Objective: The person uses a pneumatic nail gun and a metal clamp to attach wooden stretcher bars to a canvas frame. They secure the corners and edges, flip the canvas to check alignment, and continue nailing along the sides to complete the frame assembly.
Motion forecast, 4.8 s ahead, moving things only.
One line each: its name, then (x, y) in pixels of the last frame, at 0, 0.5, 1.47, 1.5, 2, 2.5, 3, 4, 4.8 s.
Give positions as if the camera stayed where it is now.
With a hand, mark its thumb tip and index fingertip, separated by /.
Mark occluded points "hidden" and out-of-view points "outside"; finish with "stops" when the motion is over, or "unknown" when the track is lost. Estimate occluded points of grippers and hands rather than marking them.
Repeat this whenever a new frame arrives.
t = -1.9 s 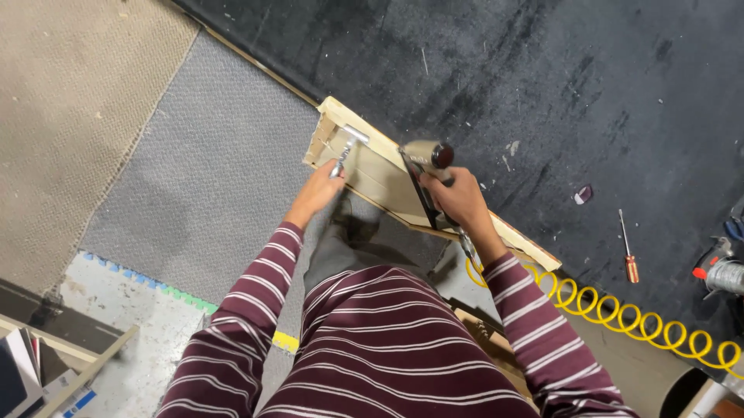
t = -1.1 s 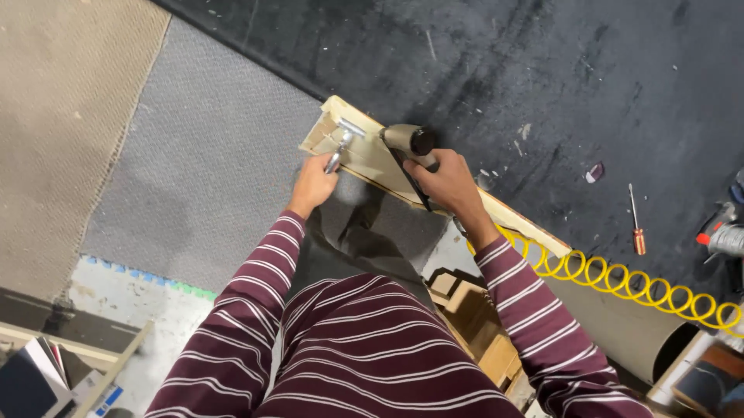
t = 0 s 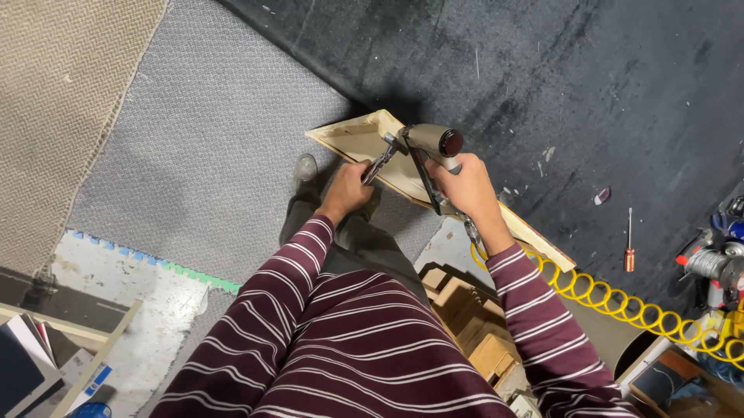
painted canvas on wooden frame: (413, 176) (417, 181) (418, 181) (418, 181) (411, 178) (409, 176) (410, 177) (459, 231) (390, 264)
metal canvas pliers: (381, 159) (376, 154) (375, 152) (374, 152) (374, 153) (374, 155) (373, 151) (422, 182) (296, 277)
pneumatic staple gun: (436, 160) (445, 176) (451, 176) (449, 176) (428, 149) (421, 144) (426, 149) (626, 260) (599, 266)
yellow coiled air hose: (614, 302) (601, 304) (607, 301) (607, 301) (611, 302) (614, 301) (611, 302) (633, 339) (583, 324)
left hand: (373, 181)/(370, 180) (365, 187)/(362, 178) (361, 182)/(359, 186) (360, 182)/(358, 186) (358, 179)/(357, 183) (359, 181)/(360, 181) (359, 176)/(361, 176) (427, 197)/(413, 191) (316, 285)/(306, 280)
right hand: (427, 165)/(444, 193) (433, 173)/(448, 205) (439, 181)/(454, 210) (439, 180)/(454, 209) (419, 153)/(435, 183) (409, 152)/(433, 176) (414, 157)/(433, 180) (607, 257)/(614, 264) (471, 309)/(461, 313)

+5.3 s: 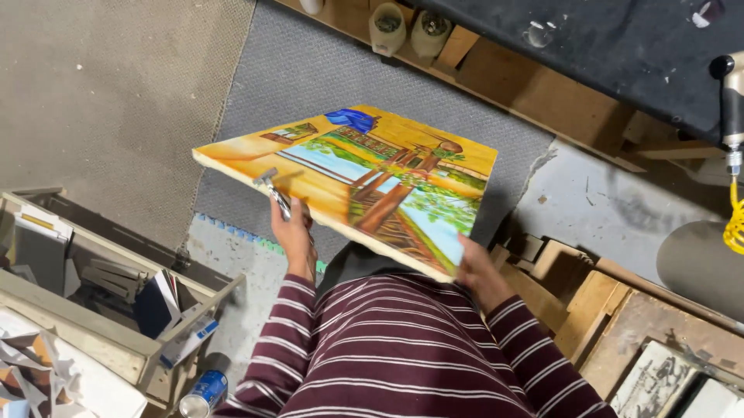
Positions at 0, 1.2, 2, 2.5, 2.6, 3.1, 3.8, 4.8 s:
painted canvas on wooden frame: (366, 180) (341, 124) (387, 131) (342, 104) (343, 109) (323, 85) (334, 108) (412, 72)
metal canvas pliers: (277, 195) (154, 76) (267, 14) (421, 87) (421, 89) (252, 36) (185, 7) (367, 111)
left hand: (297, 199)/(273, 191) (175, 85)/(172, 76) (275, 74)/(268, 18) (385, 112)/(408, 85) (379, 116)/(406, 83) (250, 66)/(261, 32) (212, 45)/(194, 12) (366, 138)/(377, 123)
right hand: (457, 231)/(443, 244) (432, 124)/(421, 140) (349, 106)/(345, 101) (327, 79)/(325, 82) (308, 82)/(306, 85) (339, 153)/(358, 142) (375, 112)/(385, 98) (419, 83)/(417, 68)

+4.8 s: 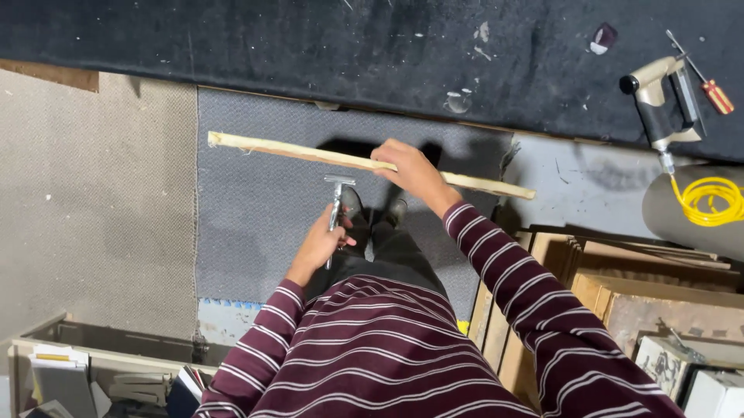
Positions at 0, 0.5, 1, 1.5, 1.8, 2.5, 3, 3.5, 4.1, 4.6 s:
painted canvas on wooden frame: (366, 164) (370, 159) (371, 155) (371, 162) (374, 161) (383, 160) (383, 159) (382, 160) (380, 164) (381, 166)
metal canvas pliers: (336, 207) (351, 197) (330, 212) (344, 198) (350, 197) (375, 191) (377, 188) (374, 191) stops
left hand: (342, 232)/(348, 213) (356, 225)/(360, 208) (340, 241)/(344, 223) (352, 227)/(357, 209) (356, 227)/(360, 210) (386, 220)/(382, 219) (395, 207)/(378, 206) (385, 219)/(381, 218) (390, 210)/(386, 213) (382, 222)/(379, 220)
right hand: (375, 170)/(370, 160) (377, 159)/(382, 161) (369, 152)/(377, 157) (369, 161)/(376, 166) (393, 164)/(393, 163) (399, 169)/(402, 170) (398, 169)/(403, 173) (405, 167)/(405, 160) (401, 172)/(401, 174) (401, 173)/(404, 178)

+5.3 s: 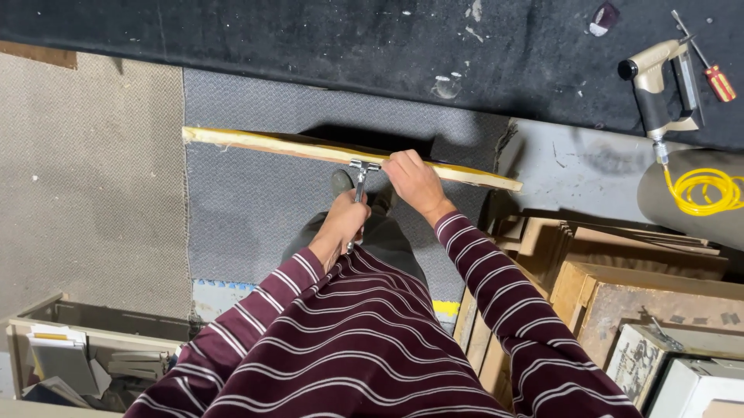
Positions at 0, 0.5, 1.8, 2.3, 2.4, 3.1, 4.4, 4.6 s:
painted canvas on wooden frame: (355, 154) (353, 149) (352, 145) (355, 145) (356, 143) (350, 146) (343, 167) (343, 180)
metal canvas pliers: (360, 186) (361, 183) (363, 178) (366, 172) (365, 173) (351, 181) (229, 225) (238, 224)
left hand: (365, 217)/(368, 212) (366, 212)/(368, 211) (372, 202)/(374, 193) (372, 202)/(374, 198) (369, 205)/(374, 199) (349, 218)/(357, 205) (246, 255)/(243, 237) (252, 253)/(253, 235)
right hand: (384, 166)/(387, 167) (384, 162)/(389, 163) (387, 155)/(396, 160) (387, 153)/(396, 159) (386, 153)/(394, 158) (385, 157)/(393, 163) (384, 225)/(384, 211) (437, 249)/(438, 216)

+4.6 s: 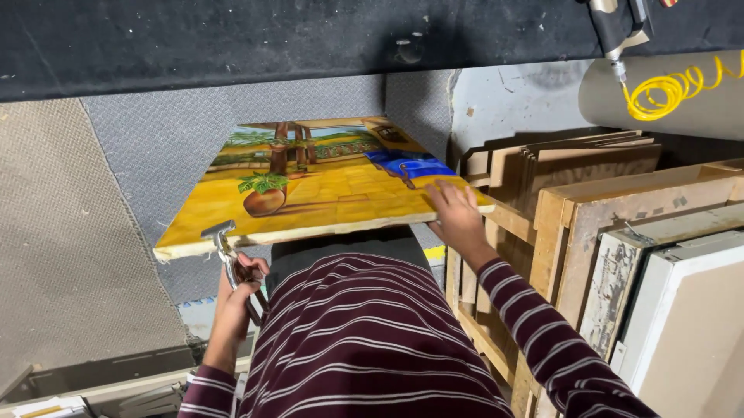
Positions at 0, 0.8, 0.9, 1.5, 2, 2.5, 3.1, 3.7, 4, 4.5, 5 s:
painted canvas on wooden frame: (320, 176) (338, 171) (342, 167) (329, 155) (337, 159) (328, 177) (325, 177) (317, 194) (311, 194) (306, 168) (313, 174)
metal canvas pliers: (230, 261) (267, 272) (281, 264) (346, 218) (330, 236) (320, 233) (292, 236) (273, 193) (263, 172) (259, 142) (257, 141)
left hand: (257, 287)/(250, 267) (295, 283)/(277, 267) (310, 278)/(293, 259) (371, 242)/(363, 219) (357, 256)/(348, 235) (343, 251)/(335, 232) (318, 255)/(313, 239) (295, 218)/(293, 195) (283, 195)/(285, 176) (280, 164)/(281, 153) (279, 163)/(281, 153)
right hand: (433, 219)/(427, 187) (430, 226)/(422, 190) (431, 206)/(432, 182) (425, 155)/(420, 144) (410, 156)/(407, 144) (328, 185)/(325, 173) (326, 179)/(339, 180) (337, 197)/(347, 196) (326, 188)/(337, 192) (326, 147)/(328, 149) (323, 160)/(322, 158)

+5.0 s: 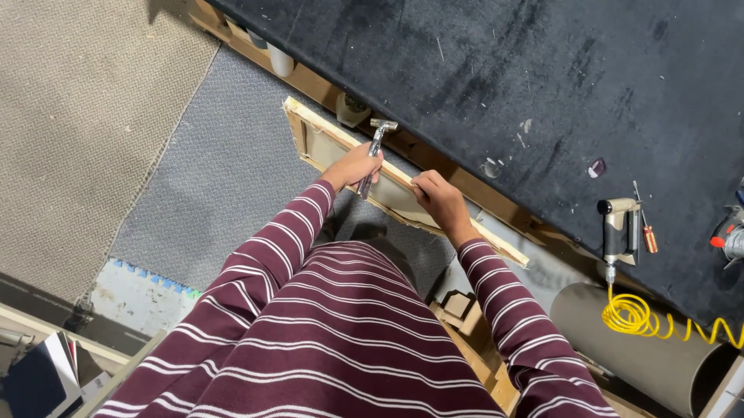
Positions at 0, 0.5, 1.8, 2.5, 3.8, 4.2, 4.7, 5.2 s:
painted canvas on wooden frame: (395, 192) (391, 193) (389, 188) (373, 163) (387, 167) (389, 163) (389, 183) (410, 194)
metal canvas pliers: (375, 146) (376, 146) (378, 145) (377, 136) (382, 132) (385, 131) (383, 131) (381, 143)
left hand: (378, 169)/(381, 165) (376, 172)/(379, 166) (376, 166)/(381, 162) (374, 156)/(379, 156) (380, 153)/(385, 150) (384, 150)/(386, 147) (381, 146)/(384, 142) (376, 166)/(381, 158)
right hand: (414, 185)/(413, 184) (389, 176)/(401, 172) (408, 180)/(406, 170) (397, 164)/(399, 168) (405, 170)/(409, 165) (420, 159)/(415, 165) (418, 166)/(415, 157) (461, 208)/(457, 221)

